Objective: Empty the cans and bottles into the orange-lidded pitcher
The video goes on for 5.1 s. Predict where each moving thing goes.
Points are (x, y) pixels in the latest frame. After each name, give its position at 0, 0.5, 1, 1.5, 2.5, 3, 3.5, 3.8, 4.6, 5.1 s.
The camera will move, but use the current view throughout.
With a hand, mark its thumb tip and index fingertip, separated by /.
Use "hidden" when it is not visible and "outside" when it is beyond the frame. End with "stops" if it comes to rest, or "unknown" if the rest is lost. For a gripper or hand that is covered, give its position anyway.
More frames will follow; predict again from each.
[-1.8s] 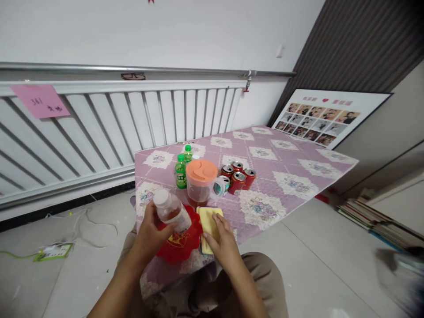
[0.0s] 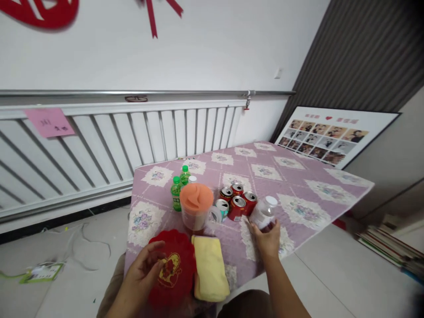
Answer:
clear plastic bottle with white label: (193, 183) (193, 183) (193, 183) (195, 182) (169, 215) (170, 266) (163, 263) (164, 262) (163, 254) (163, 253)
white bottle cap: (193, 179) (193, 179) (193, 179) (196, 179) (149, 198) (168, 255) (165, 255) (167, 252) (166, 244) (168, 243)
left hand: (167, 259)/(164, 244) (159, 223)/(159, 217) (190, 176)/(196, 171) (192, 184)/(197, 180) (155, 206)/(155, 178) (168, 262)/(169, 239) (165, 265)/(163, 237) (170, 272)/(171, 245) (165, 263)/(167, 240) (165, 265)/(166, 239)
right hand: (251, 221)/(273, 216) (248, 236)/(260, 234) (244, 243)/(246, 240) (245, 242)/(245, 240) (245, 242)/(244, 241) (224, 251)/(225, 239) (155, 269)/(155, 247) (160, 264)/(161, 240) (160, 249)/(164, 234) (158, 250)/(169, 226)

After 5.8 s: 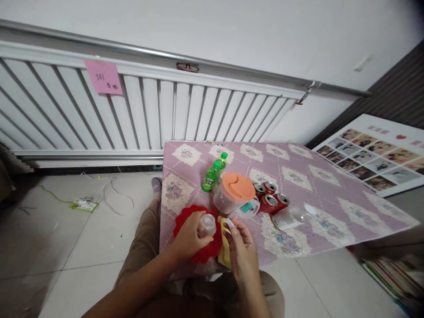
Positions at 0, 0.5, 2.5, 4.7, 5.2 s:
clear plastic bottle with white label: (206, 227) (201, 221) (200, 224) (200, 220) (200, 219)
white bottle cap: (230, 224) (231, 233) (181, 198) stops
orange-lidded pitcher: (233, 193) (233, 193) (233, 193) hidden (250, 222)
right hand: (232, 225)/(232, 220) (235, 234)/(234, 231) (216, 268)/(211, 266) unknown

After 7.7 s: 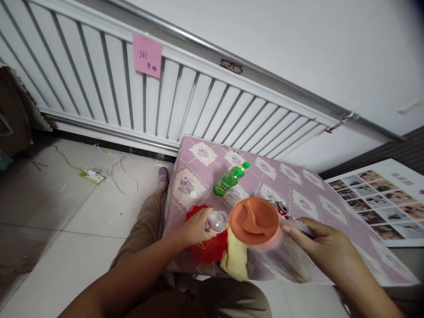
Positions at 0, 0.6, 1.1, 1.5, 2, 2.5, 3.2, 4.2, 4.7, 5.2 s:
orange-lidded pitcher: (265, 233) (266, 232) (267, 231) (268, 232) (269, 232) (270, 232) (273, 232) (274, 233) stops
right hand: (281, 225)/(286, 230) (279, 222)/(283, 228) (282, 222)/(286, 229) (284, 222)/(287, 227) (285, 221)/(287, 225) (284, 222)/(288, 226) (286, 223)/(287, 225) (287, 224)/(293, 229) (289, 224)/(295, 228) (290, 224)/(300, 232)

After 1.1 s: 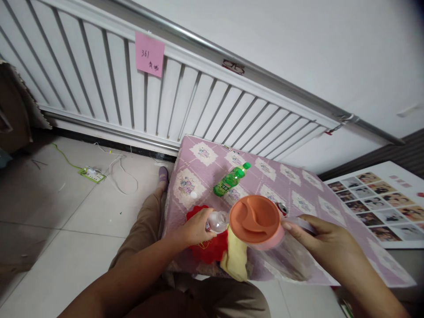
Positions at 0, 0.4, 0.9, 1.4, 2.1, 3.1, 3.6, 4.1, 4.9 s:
orange-lidded pitcher: (266, 231) (268, 232) (269, 232) (270, 232) (272, 232) (273, 234) stops
right hand: (281, 222)/(285, 229) (283, 222)/(287, 228) (285, 221)/(287, 225) (284, 222)/(287, 227) (285, 223)/(287, 225) (287, 224)/(293, 229) (288, 224)/(295, 229) (290, 224)/(300, 233) (288, 225)/(296, 231)

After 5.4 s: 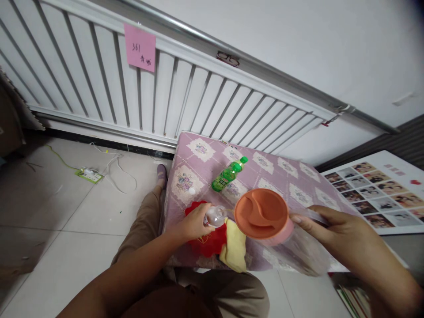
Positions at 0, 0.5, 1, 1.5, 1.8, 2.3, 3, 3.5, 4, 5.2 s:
right hand: (291, 217)/(300, 225) (291, 218)/(295, 221) (290, 217)/(292, 217) (291, 217)/(296, 220) (291, 216)/(295, 219) (292, 216)/(296, 217) (292, 217)/(294, 219) (292, 217)/(294, 218) stops

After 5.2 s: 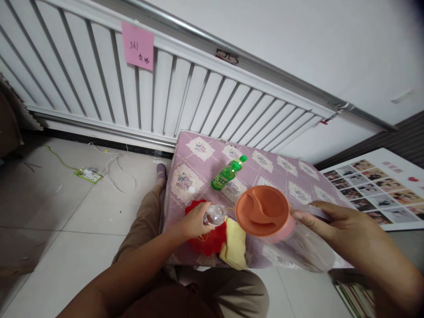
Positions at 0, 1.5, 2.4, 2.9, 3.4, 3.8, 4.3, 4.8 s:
orange-lidded pitcher: (279, 225) (278, 225) (277, 224) (277, 225) (277, 225) (277, 225) (269, 224) (256, 228)
right hand: (291, 213)/(293, 213) (289, 212)/(291, 214) (291, 210)/(293, 214) (290, 212)/(291, 213) (288, 212)/(293, 215) (288, 214)/(294, 216) (283, 213)/(285, 216) (278, 221)/(277, 223)

